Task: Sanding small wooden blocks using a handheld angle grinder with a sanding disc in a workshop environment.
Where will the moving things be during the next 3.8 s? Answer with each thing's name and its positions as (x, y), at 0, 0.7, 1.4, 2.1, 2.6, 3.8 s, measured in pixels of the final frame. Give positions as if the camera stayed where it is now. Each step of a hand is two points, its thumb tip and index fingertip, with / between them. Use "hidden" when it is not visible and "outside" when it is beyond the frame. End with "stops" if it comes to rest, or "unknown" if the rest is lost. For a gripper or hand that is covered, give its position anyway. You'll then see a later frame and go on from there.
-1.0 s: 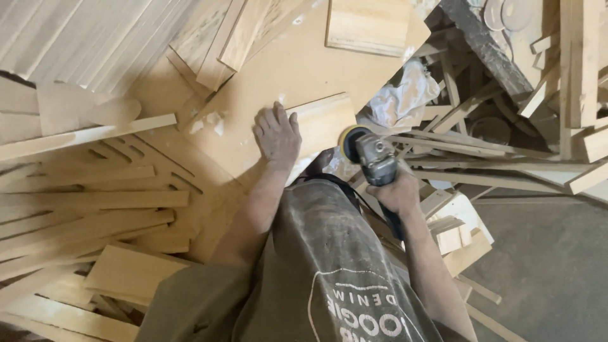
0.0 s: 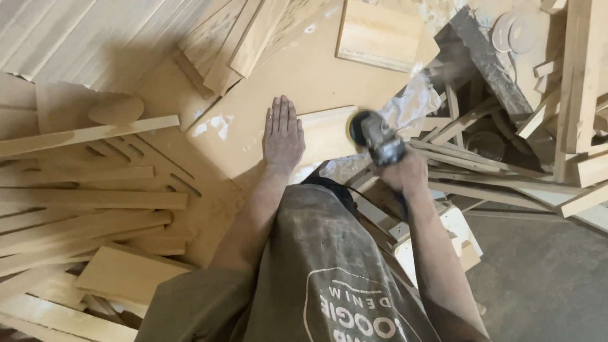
angle grinder with yellow sanding disc: (385, 147) (391, 174) (421, 186) (409, 182) (407, 213) (392, 136)
small rectangular wooden block: (319, 136) (330, 135) (337, 138) (193, 179) (197, 168) (197, 168)
small rectangular wooden block: (379, 36) (379, 36) (379, 36) (379, 36) (377, 38) (322, 113)
left hand: (300, 120)/(292, 101) (300, 120)/(292, 102) (348, 165)/(342, 122) (235, 133)/(234, 121) (356, 74)/(369, 19) (302, 108)/(297, 87)
right hand: (375, 170)/(390, 152) (385, 196)/(395, 180) (402, 196)/(411, 192) (390, 190)/(398, 189) (383, 217)/(395, 219) (385, 154)/(394, 141)

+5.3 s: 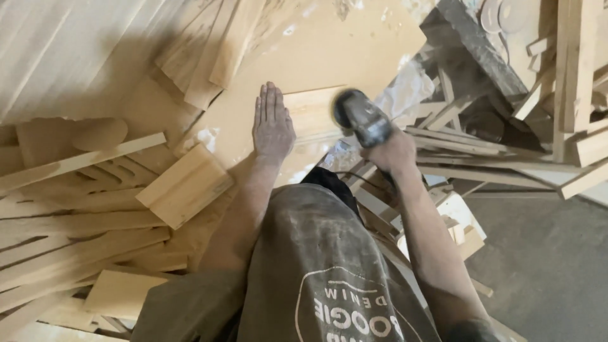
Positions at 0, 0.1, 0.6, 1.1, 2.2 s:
angle grinder with yellow sanding disc: (371, 127) (350, 138) (342, 164) (408, 175) (354, 160)
left hand: (287, 109)/(279, 88) (287, 109)/(279, 88) (283, 108)/(275, 87) (313, 106)/(323, 85) (283, 110)/(266, 91)
right hand: (361, 155)/(377, 137) (339, 161)/(354, 141) (342, 181)/(352, 160) (385, 185)/(396, 181) (354, 181)/(363, 158)

